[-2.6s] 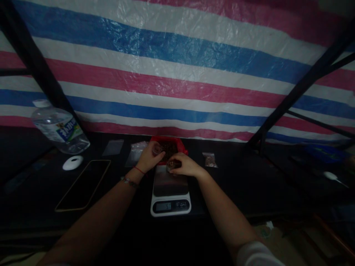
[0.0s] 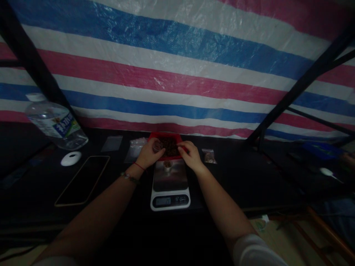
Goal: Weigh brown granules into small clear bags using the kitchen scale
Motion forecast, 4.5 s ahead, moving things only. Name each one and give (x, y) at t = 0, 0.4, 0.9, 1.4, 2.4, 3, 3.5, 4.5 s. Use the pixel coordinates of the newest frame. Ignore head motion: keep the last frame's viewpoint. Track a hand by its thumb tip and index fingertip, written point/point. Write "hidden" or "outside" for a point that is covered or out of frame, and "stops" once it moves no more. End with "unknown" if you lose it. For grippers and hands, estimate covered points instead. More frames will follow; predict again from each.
small clear zip bag: (158, 146) (157, 146) (157, 146) (150, 142) stops
left hand: (164, 149)/(161, 144) (165, 150)/(161, 143) (164, 149)/(161, 144) (157, 144)/(153, 140) stops
right hand: (179, 148)/(176, 146) (182, 146)/(178, 144) (181, 147)/(176, 146) (168, 145)/(162, 142) (166, 153)/(163, 149) (169, 150)/(166, 150) (169, 152)/(165, 151) (169, 159)/(164, 159)

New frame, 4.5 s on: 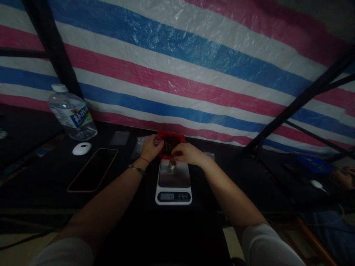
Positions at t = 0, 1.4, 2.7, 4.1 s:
right hand: (176, 158)/(171, 157) (178, 145)/(173, 144) (179, 151)/(177, 152) (176, 171)/(174, 156)

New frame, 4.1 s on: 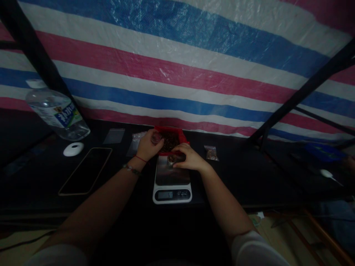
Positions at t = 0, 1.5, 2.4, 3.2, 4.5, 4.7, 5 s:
small clear plastic cup: (172, 159) (177, 146) (199, 141) (174, 161) stops
small clear zip bag: (156, 138) (170, 149) (163, 143) (156, 147) (170, 139) (172, 143) (171, 143)
left hand: (163, 140)/(159, 134) (179, 154)/(177, 141) (171, 146)/(169, 136) (154, 134)/(168, 133) (169, 143)/(168, 137) (167, 141)/(167, 139) (166, 139)/(165, 139)
right hand: (173, 168)/(171, 153) (180, 151)/(177, 139) (195, 143)/(196, 135) (171, 168)/(168, 152) (178, 138)/(177, 137) stops

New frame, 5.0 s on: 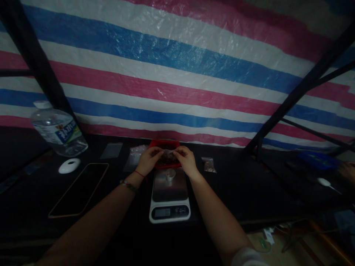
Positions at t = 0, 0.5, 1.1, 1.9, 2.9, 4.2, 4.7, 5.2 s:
small clear zip bag: (169, 157) (169, 156) (168, 158) (169, 160) (168, 159) (193, 149) (192, 153) (195, 158)
small clear zip bag: hidden hidden hidden hidden (139, 154) (139, 154) (141, 153) (148, 142)
left hand: (164, 152)/(163, 152) (164, 154)/(163, 154) (165, 155)/(165, 156) stops
right hand: (175, 152)/(174, 153) (175, 153)/(174, 154) (172, 155)/(172, 156) (170, 157)/(169, 158) (172, 154)/(170, 155) (200, 145)/(198, 143) (194, 148)/(193, 142) (184, 151)/(178, 148)

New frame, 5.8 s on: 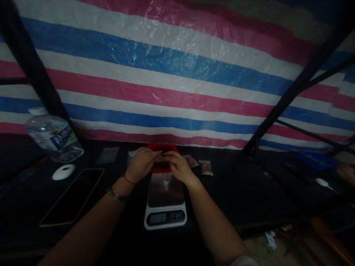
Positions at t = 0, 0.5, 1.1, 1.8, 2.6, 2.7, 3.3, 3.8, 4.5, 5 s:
small clear plastic cup: (166, 180) (166, 180) (166, 180) (166, 180) (164, 176) (167, 168) (163, 156) (159, 158) (161, 154) (160, 154)
small clear zip bag: (160, 157) (164, 151) (163, 151) (152, 158) (139, 150) (139, 151) (143, 152) (140, 153) (143, 152) (145, 152)
left hand: (157, 158)/(162, 153) (151, 153)/(149, 141) (152, 155)/(152, 144) (158, 164)/(158, 150) (148, 153)/(144, 144) (148, 152)/(144, 145) (152, 153)/(149, 151) (150, 152)/(149, 151) (151, 151)/(150, 150) (152, 150)/(152, 151)
right hand: (171, 162)/(161, 160) (172, 157)/(167, 154) (169, 158)/(166, 152) (163, 152)/(159, 154) (167, 177)/(162, 169) (168, 170)/(164, 162) (164, 159)/(160, 156) (158, 161)/(155, 155) (163, 156)/(160, 154) (159, 156)/(157, 152)

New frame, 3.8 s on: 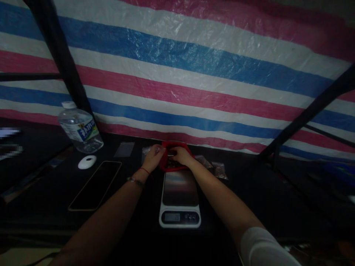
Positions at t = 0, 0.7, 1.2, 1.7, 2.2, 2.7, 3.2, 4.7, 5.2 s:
small clear plastic cup: (172, 156) (175, 152) (174, 152) (176, 150) (182, 153) (188, 154) (188, 155) (183, 159) (178, 161)
small clear zip bag: (158, 150) (160, 149) (161, 149) (162, 148) (163, 149) (162, 149) (162, 149) (168, 161) (168, 161)
right hand: (171, 158)/(168, 152) (176, 154)/(173, 152) (172, 153)/(170, 149) (176, 154)/(172, 148) (181, 158)/(179, 151) (184, 158)/(186, 150) (185, 158)/(186, 151) (187, 163)/(180, 157) (179, 164)/(174, 165)

